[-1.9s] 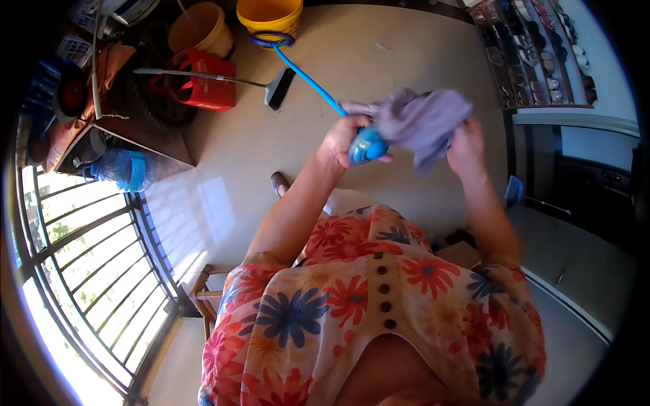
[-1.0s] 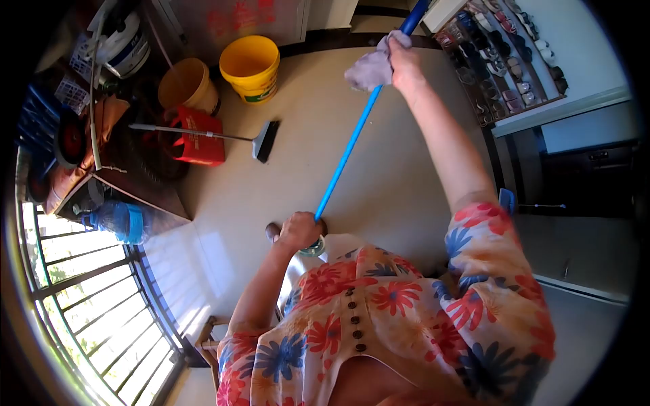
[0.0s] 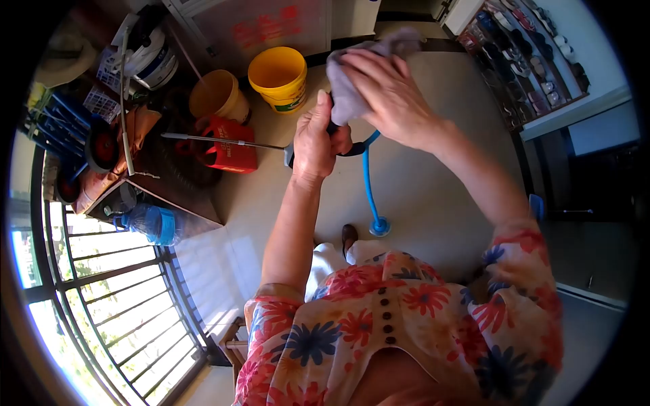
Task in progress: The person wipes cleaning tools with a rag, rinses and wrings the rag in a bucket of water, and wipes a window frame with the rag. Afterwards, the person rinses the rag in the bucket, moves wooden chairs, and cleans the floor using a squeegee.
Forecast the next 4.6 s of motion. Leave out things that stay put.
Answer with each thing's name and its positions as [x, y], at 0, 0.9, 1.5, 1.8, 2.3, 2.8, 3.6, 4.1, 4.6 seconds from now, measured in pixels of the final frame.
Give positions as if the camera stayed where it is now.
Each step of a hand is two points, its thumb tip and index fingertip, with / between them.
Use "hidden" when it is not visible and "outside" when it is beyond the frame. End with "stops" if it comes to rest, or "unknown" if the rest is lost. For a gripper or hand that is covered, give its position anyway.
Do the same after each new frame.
gray-purple rag: [355, 76] [374, 112] [337, 101] [355, 117] [365, 104] [359, 74] [310, 164] [247, 113] [237, 84]
blue pole tool with ring handle: [367, 154] [346, 148] [346, 162] [310, 181] [346, 163] [323, 168] [241, 94] [212, 29] [174, 28]
left hand: [315, 92]/[339, 117] [271, 97]/[305, 116] [301, 113]/[328, 139] [246, 135]/[287, 151] [291, 121]/[323, 148] [302, 116]/[327, 142] [61, 96]/[93, 82] [103, 24]/[119, 10] [186, 26]/[191, 33]
right hand: [358, 99]/[346, 65] [367, 138]/[356, 139] [343, 119]/[335, 85] [363, 95]/[352, 78] [369, 89]/[368, 84] [355, 86]/[348, 67] [316, 162]/[316, 154] [253, 103]/[256, 99] [241, 81]/[240, 80]

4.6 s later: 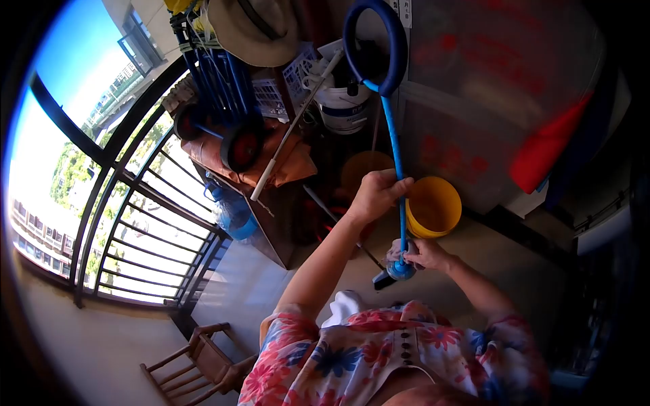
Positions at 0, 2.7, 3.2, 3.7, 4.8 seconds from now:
gray-purple rag: [400, 252] hidden hidden hidden [318, 165]
blue pole tool with ring handle: [394, 142] hidden hidden hidden outside

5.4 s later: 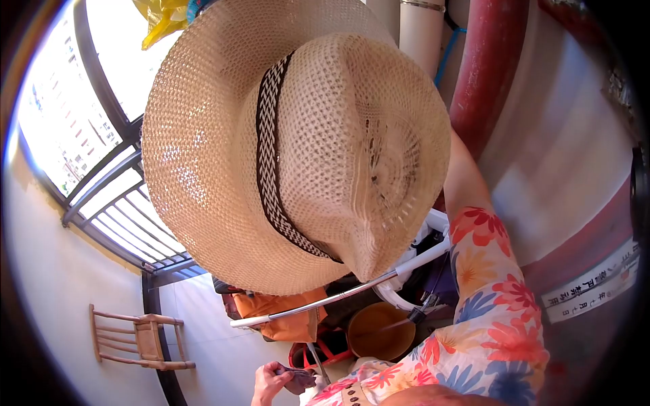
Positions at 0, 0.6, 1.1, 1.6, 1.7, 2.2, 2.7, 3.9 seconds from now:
gray-purple rag: [299, 381] [302, 373] [310, 371] [274, 385] [257, 388] [206, 386] [218, 405] [305, 355]
white flat mop with metal handle: [343, 295] [343, 295] [353, 290] [322, 325] [299, 347] [243, 382] [255, 401] outside
left hand: [291, 373]/[285, 376] [291, 370]/[288, 369] [302, 360]/[308, 357] [282, 373]/[287, 374] [268, 376]/[272, 377] [199, 370]/[215, 365] [225, 396]/[231, 399] [316, 341]/[314, 341]
right hand: [416, 102]/[434, 98] [419, 120]/[419, 115] [390, 280]/[382, 271] [378, 306]/[368, 307] [365, 331]/[354, 329] outside/[287, 403] outside outside

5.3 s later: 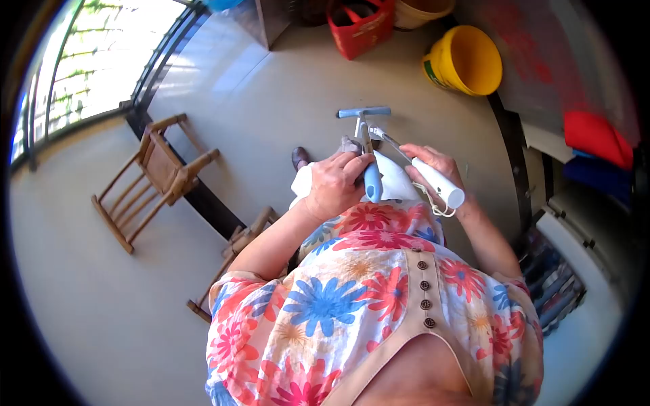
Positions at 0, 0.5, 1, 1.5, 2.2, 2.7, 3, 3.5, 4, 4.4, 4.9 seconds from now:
gray-purple rag: [348, 148] [189, 239] [208, 279] [225, 296] [257, 286] [259, 277] [263, 273] [267, 275] [223, 242] [311, 175] [475, 117]
white flat mop with metal handle: [406, 155] [315, 160] [256, 172] [251, 185] [255, 212] [145, 153] [161, 156] [190, 194] stops
floor squeegee with light blue grip: [367, 147] [243, 196] [223, 247] [235, 260] [234, 259] [234, 259] [234, 259] [234, 259] [234, 259] [234, 259] hidden
left hand: [371, 175]/[371, 158] [202, 240]/[195, 237] [193, 282]/[197, 283] [211, 303]/[218, 304] [246, 287]/[248, 286] [249, 276]/[251, 274] [254, 273]/[257, 271] [256, 272]/[258, 269] [216, 240]/[216, 233] [293, 165]/[300, 156] [415, 59]/[414, 60]
right hand: [410, 172]/[404, 149] [241, 221]/[229, 217] [201, 229]/[197, 230] [211, 238]/[208, 240] [216, 257]/[215, 258] [132, 264]/[132, 265] [150, 242]/[148, 241] [171, 244]/[159, 244] [228, 249]/[223, 227] [305, 183]/[309, 168] [482, 121]/[476, 114]

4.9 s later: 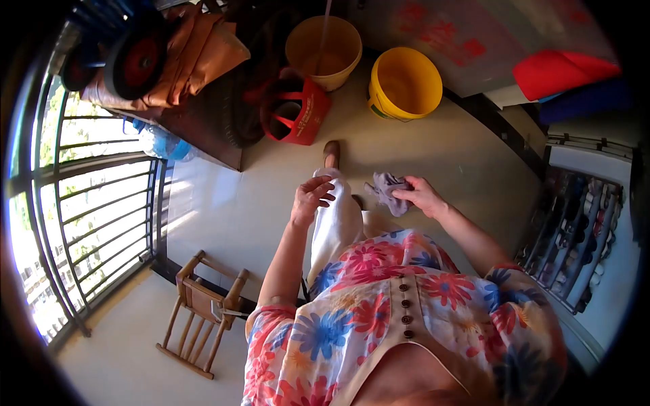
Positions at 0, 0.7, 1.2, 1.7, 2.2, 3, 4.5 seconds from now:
gray-purple rag: [389, 193] [423, 149] [431, 96] [394, 103] [392, 103] [389, 103] [381, 108]
bright yellow bucket: [405, 84] [405, 84] [403, 96] [400, 106] [399, 101] [399, 101] [396, 96]
left hand: [326, 184]/[328, 180] [377, 92]/[370, 97] [385, 103]/[379, 102] [369, 93]/[364, 80] stops
right hand: [394, 194]/[391, 186] [434, 146]/[428, 152] [440, 94]/[435, 98] [400, 103]/[400, 106] [366, 105]/[370, 101] [386, 112]/[385, 108] [374, 112]/[373, 110]

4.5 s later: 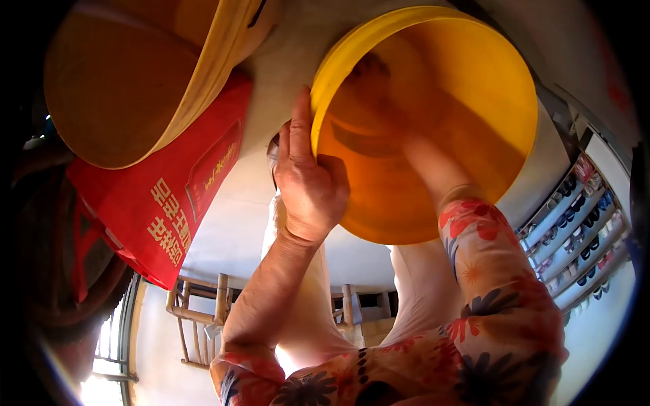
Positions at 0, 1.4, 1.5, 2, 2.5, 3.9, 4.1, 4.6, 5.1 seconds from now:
gray-purple rag: [368, 69] [368, 109] [352, 116] [348, 100] [390, 155] outside [145, 402] [105, 400] hidden
bright yellow bucket: [421, 124] [423, 126] [422, 127] [423, 125] [430, 135] [371, 217] [371, 217] hidden hidden
left hand: [312, 154]/[297, 94] [319, 157]/[302, 96] [319, 157]/[301, 96] [320, 156]/[301, 93] [328, 149]/[297, 91] outside [136, 395]/[134, 397] [105, 404]/[103, 399] unknown
right hand: [352, 82]/[350, 74] [372, 118]/[373, 115] [363, 110]/[364, 107] [340, 114]/[337, 112] [417, 158]/[408, 150] outside outside/[141, 398] [105, 404]/[100, 394] unknown

